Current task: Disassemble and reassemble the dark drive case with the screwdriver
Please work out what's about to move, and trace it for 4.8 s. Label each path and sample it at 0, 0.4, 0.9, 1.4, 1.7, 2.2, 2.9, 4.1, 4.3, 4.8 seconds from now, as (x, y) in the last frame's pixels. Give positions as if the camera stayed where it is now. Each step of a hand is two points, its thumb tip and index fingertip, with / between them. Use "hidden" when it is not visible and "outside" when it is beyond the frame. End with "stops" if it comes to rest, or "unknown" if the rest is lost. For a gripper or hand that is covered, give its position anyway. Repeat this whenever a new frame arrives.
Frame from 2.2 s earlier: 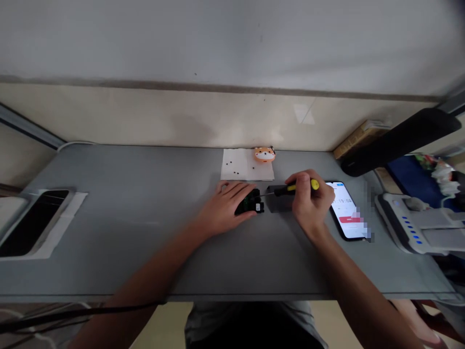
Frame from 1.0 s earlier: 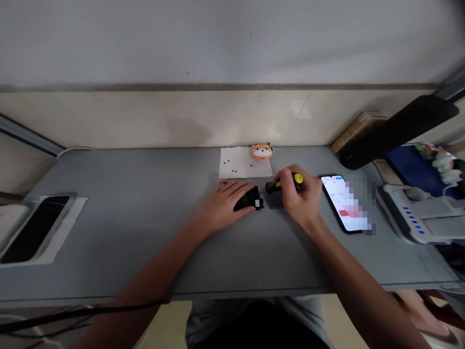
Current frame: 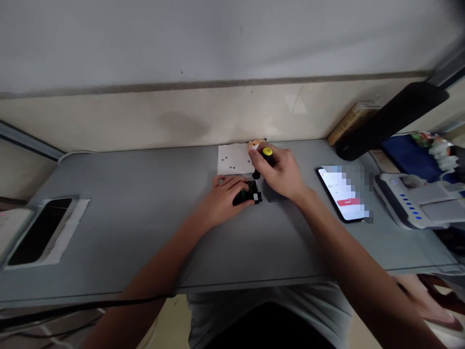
black and yellow screwdriver: (260, 168) (268, 168) (272, 159) (270, 161) (270, 163) (271, 163) (273, 163) (271, 167) (282, 165) (278, 164)
right hand: (248, 152)/(260, 166) (260, 153)/(270, 168) (264, 148)/(264, 163) (264, 149)/(267, 165) (263, 151)/(267, 165) (265, 151)/(268, 166) (266, 149)/(268, 167) (273, 145)/(275, 158) (288, 137)/(273, 153) (285, 142)/(265, 163)

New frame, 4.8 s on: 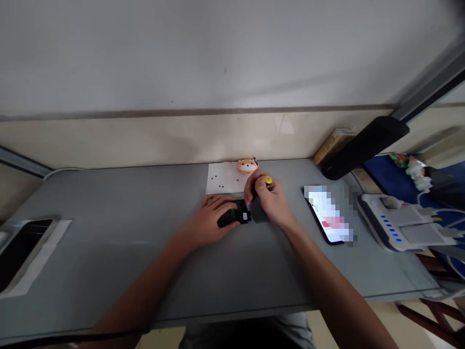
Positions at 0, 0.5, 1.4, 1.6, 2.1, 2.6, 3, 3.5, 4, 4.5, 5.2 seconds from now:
right hand: (262, 173)/(248, 189) (258, 167)/(261, 181) (263, 166)/(254, 181) (262, 169)/(256, 184) (256, 174)/(255, 184) (263, 164)/(256, 177) (267, 163)/(250, 177) (257, 169)/(263, 183) (251, 181)/(251, 192) (253, 179)/(255, 190) (270, 164)/(255, 178)

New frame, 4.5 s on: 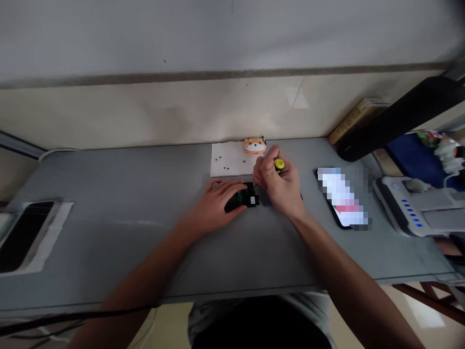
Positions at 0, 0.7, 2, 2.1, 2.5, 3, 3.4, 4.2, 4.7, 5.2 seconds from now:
black and yellow screwdriver: (268, 175) (270, 169) (271, 166) (266, 170) (272, 165) (275, 173) (269, 171) (271, 167) (275, 161) (271, 168)
right hand: (270, 157)/(268, 171) (290, 139)/(268, 156) (289, 136)/(268, 149) (285, 144)/(274, 159) (293, 137)/(276, 161) (276, 144)/(279, 163) (278, 145)/(279, 160) (287, 142)/(266, 151) (292, 134)/(274, 140) (269, 148)/(267, 155)

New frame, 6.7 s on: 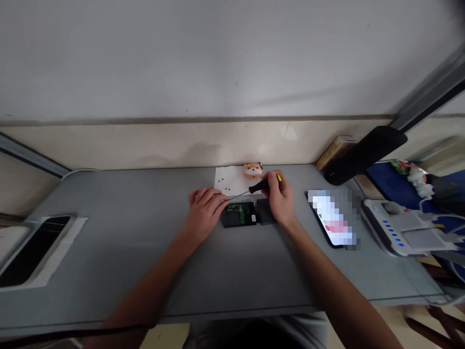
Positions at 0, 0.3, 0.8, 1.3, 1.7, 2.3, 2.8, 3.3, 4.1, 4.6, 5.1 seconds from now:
black and yellow screwdriver: (259, 186) (258, 190) (254, 192) (265, 184) (259, 188) (255, 191) (248, 194) (240, 190) (242, 186) (238, 187) (245, 190)
right hand: (271, 170)/(264, 181) (266, 177)/(262, 184) (256, 181)/(256, 188) (275, 167)/(270, 181) (266, 173)/(261, 183) (257, 179)/(254, 185) (248, 187)/(250, 191) (232, 181)/(237, 184) (239, 170)/(244, 185) (240, 168)/(239, 184) (247, 171)/(247, 183)

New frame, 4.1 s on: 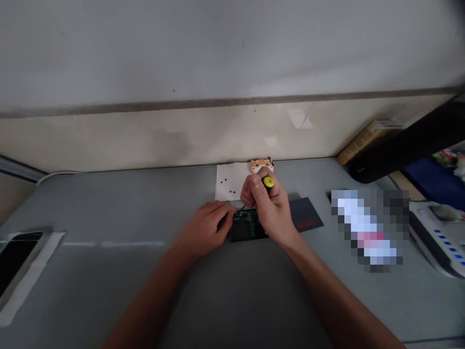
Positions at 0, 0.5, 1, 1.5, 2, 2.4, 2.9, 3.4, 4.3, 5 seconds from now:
black and yellow screwdriver: (256, 194) (251, 198) (262, 202) (265, 205) (266, 199) (259, 197) (263, 191) (301, 204) (307, 209) (296, 229)
drive case base with green circuit board: (248, 224) (248, 225) (249, 224) (249, 224) (250, 223) (249, 224) (250, 224) (250, 226) (257, 228) (252, 225)
dark gray drive case cover: (299, 215) (299, 215) (299, 215) (299, 215) (299, 215) (299, 215) (299, 215) (299, 215) (297, 215) (286, 228)
left hand: (231, 211)/(236, 215) (231, 210)/(236, 215) (229, 213)/(238, 214) (229, 213)/(238, 213) (230, 212)/(237, 213) (229, 212)/(236, 213) (229, 216)/(236, 215) (234, 227)/(238, 208) (237, 237)/(245, 211) (249, 237)/(250, 214)
right hand: (252, 173)/(258, 192) (254, 171)/(250, 190) (267, 176)/(261, 189) (277, 176)/(265, 189) (276, 170)/(263, 182) (267, 175)/(266, 182) (281, 166)/(263, 173) (297, 213)/(283, 187) (295, 225)/(288, 203) (283, 242)/(276, 218)

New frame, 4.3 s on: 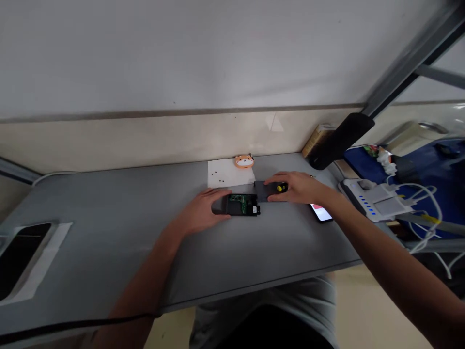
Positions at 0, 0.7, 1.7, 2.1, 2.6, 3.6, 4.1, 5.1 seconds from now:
black and yellow screwdriver: (276, 187) (269, 202) (275, 170) (248, 176) (262, 172) (259, 179) (248, 177) (270, 175)
drive case base with green circuit board: (242, 205) (238, 204) (245, 209) (244, 207) (242, 196) (241, 196) (241, 196) (231, 196)
dark gray drive case cover: (270, 192) (262, 201) (246, 199) (243, 198) (240, 190) (239, 187) (240, 186) (231, 187)
left hand: (227, 213)/(232, 194) (236, 213)/(237, 197) (232, 216)/(234, 194) (227, 209)/(233, 197) (226, 198)/(227, 204) (223, 197)/(227, 196) (221, 198)/(227, 200) (220, 193)/(225, 191)
right hand: (268, 198)/(264, 186) (260, 211)/(255, 196) (288, 148)/(273, 166) (252, 167)/(249, 176) (275, 155)/(263, 170) (266, 160)/(262, 176) (252, 171)/(247, 177) (276, 165)/(278, 171)

